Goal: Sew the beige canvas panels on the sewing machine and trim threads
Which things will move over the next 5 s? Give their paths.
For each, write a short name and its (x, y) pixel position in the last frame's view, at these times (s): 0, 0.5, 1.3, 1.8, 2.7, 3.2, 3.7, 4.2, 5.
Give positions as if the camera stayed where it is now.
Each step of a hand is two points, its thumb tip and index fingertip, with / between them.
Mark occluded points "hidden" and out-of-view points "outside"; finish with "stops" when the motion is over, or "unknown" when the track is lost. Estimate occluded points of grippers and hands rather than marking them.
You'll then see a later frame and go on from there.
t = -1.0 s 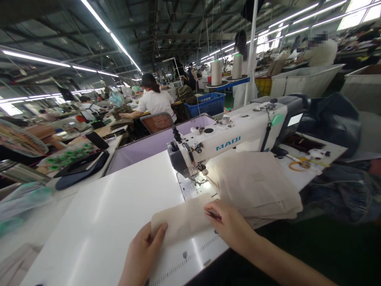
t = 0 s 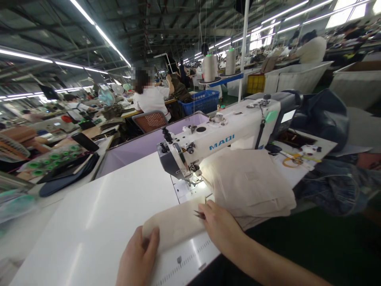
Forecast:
beige canvas panel: (176, 222) (175, 224) (180, 226) (185, 204) (186, 196) (186, 196) (185, 195) (182, 194) (177, 186)
metal thread snips: (200, 214) (199, 216) (204, 219) (200, 227) (196, 219) (195, 216) (193, 214) (191, 210) (192, 210)
left hand: (157, 228)/(149, 243) (155, 224)/(148, 239) (152, 231)/(155, 225) (183, 199)/(181, 187) (184, 186)/(184, 183) (184, 185)/(183, 182) (183, 184)/(182, 183) (182, 181)/(181, 181) (186, 204)/(196, 196)
right hand: (207, 217)/(200, 215) (209, 217)/(202, 217) (209, 218)/(202, 217) (205, 227)/(198, 218) (197, 218)/(195, 208) (197, 217)/(195, 207) (196, 216)/(194, 204) (195, 212)/(194, 206) (198, 207)/(191, 199)

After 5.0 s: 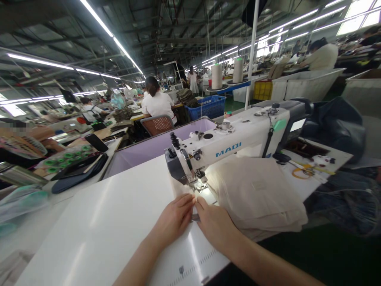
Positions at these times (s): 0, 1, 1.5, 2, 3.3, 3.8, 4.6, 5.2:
beige canvas panel: (182, 191) (178, 187) (176, 185) (169, 215) (173, 183) (173, 182) (171, 223) (173, 217)
metal thread snips: (196, 217) (200, 231) (199, 231) (204, 231) (201, 233) (201, 232) (203, 230) (201, 227)
left hand: (191, 210)/(200, 203) (189, 201)/(195, 192) (188, 201)/(194, 192) (197, 221)/(204, 213) (188, 201)/(188, 190) (188, 199)/(187, 188) (197, 217)/(200, 204) (193, 214)/(198, 200)
right hand: (202, 214)/(195, 205) (203, 232)/(198, 221) (203, 232)/(198, 220) (213, 232)/(199, 214) (206, 231)/(200, 223) (206, 231)/(200, 223) (211, 228)/(202, 219) (209, 223)/(201, 216)

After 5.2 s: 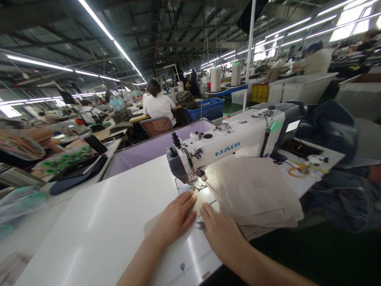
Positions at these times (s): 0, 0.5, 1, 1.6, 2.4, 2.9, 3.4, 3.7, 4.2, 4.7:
beige canvas panel: (174, 216) (174, 214) (171, 213) (168, 202) (165, 197) (162, 203) (169, 216) (180, 223) stops
metal thread snips: (201, 226) (201, 225) (201, 224) (196, 212) (197, 219) (200, 222) (204, 226) (216, 214) (207, 222) (203, 210)
left hand: (193, 212)/(198, 199) (193, 212)/(198, 199) (196, 217)/(203, 210) (192, 207)/(198, 201) (189, 197)/(194, 191) (189, 204)/(192, 193) (181, 217)/(191, 209) (163, 213)/(158, 217) (161, 220)/(153, 229) (161, 223)/(153, 231)
right hand: (209, 222)/(201, 215) (209, 221)/(202, 214) (212, 221)/(200, 212) (206, 210)/(199, 206) (207, 216)/(198, 204) (206, 217)/(199, 208) (212, 222)/(200, 212) (221, 218)/(205, 203) (214, 224)/(200, 214) (200, 213)/(195, 199)

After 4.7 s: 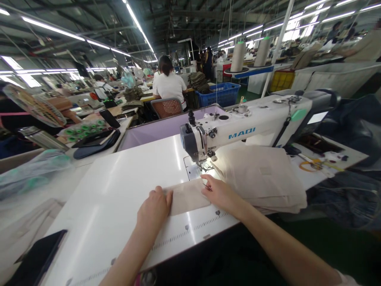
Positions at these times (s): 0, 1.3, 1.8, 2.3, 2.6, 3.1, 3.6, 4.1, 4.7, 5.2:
beige canvas panel: (186, 196) (184, 197) (173, 201) (177, 189) (177, 188) (177, 186) (176, 185) (178, 183) (176, 177) (175, 169)
metal thread snips: (207, 187) (205, 192) (210, 211) (206, 196) (205, 195) (205, 195) (205, 196) (206, 198) (204, 189) (201, 187)
left hand: (168, 192)/(160, 197) (174, 196)/(160, 198) (201, 195)/(207, 185) (203, 185)/(203, 174) (203, 183)/(204, 173) (203, 182)/(204, 172) (202, 182)/(204, 172) (202, 192)/(207, 181) (199, 190)/(208, 181) (197, 177)/(202, 172)
right hand: (204, 189)/(200, 176) (206, 196)/(201, 178) (215, 204)/(207, 204) (215, 195)/(207, 195) (214, 194)/(207, 193) (215, 194)/(207, 192) (214, 195)/(207, 192) (214, 196)/(206, 191) (212, 189)/(205, 187) (208, 185)/(203, 184)

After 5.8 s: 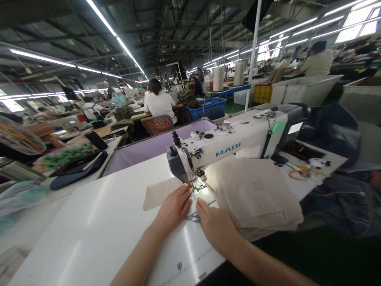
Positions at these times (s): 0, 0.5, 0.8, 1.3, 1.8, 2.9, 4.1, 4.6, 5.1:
beige canvas panel: (166, 193) (164, 194) (162, 194) (180, 237) (201, 243) (197, 236) (196, 235) (194, 220) (191, 209)
metal thread snips: (196, 218) (195, 217) (194, 217) (195, 216) (199, 220) (199, 222) (201, 227) (197, 215) (196, 210)
left hand: (191, 200)/(194, 191) (190, 199)/(194, 190) (189, 199)/(192, 189) (183, 199)/(192, 197) (192, 203)/(197, 199) (192, 203)/(198, 196) (191, 212)/(200, 201) (191, 214)/(200, 204) (191, 208)/(197, 197)
right hand: (204, 213)/(197, 203) (204, 214)/(197, 204) (204, 216)/(196, 204) (203, 214)/(197, 208) (206, 219)/(199, 214) (201, 223)/(201, 215) (205, 225)/(199, 214) (206, 214)/(199, 209) (204, 208)/(198, 206)

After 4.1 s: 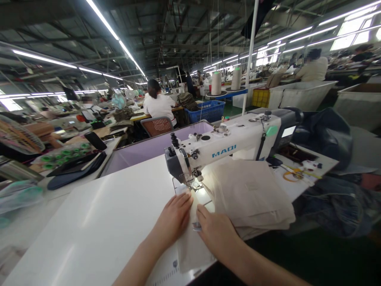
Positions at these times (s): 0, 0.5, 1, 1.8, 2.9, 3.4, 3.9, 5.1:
beige canvas panel: (192, 234) (191, 220) (188, 209) (183, 209) hidden hidden hidden hidden
beige canvas panel: (249, 191) (249, 191) (249, 191) (249, 191) (244, 197) (242, 191) (241, 192) (244, 184)
metal thread snips: (197, 226) (194, 215) (193, 210) (207, 231) (251, 220) (246, 204) (252, 195) hidden
left hand: (188, 211)/(197, 201) (188, 214)/(197, 204) (187, 208)/(194, 197) (185, 218)/(183, 200) unknown
right hand: (201, 225)/(196, 214) (202, 214)/(196, 209) (201, 208)/(195, 206) (213, 229)/(204, 227) (241, 222)/(238, 201) (239, 202)/(233, 199) (240, 190)/(237, 194) unknown

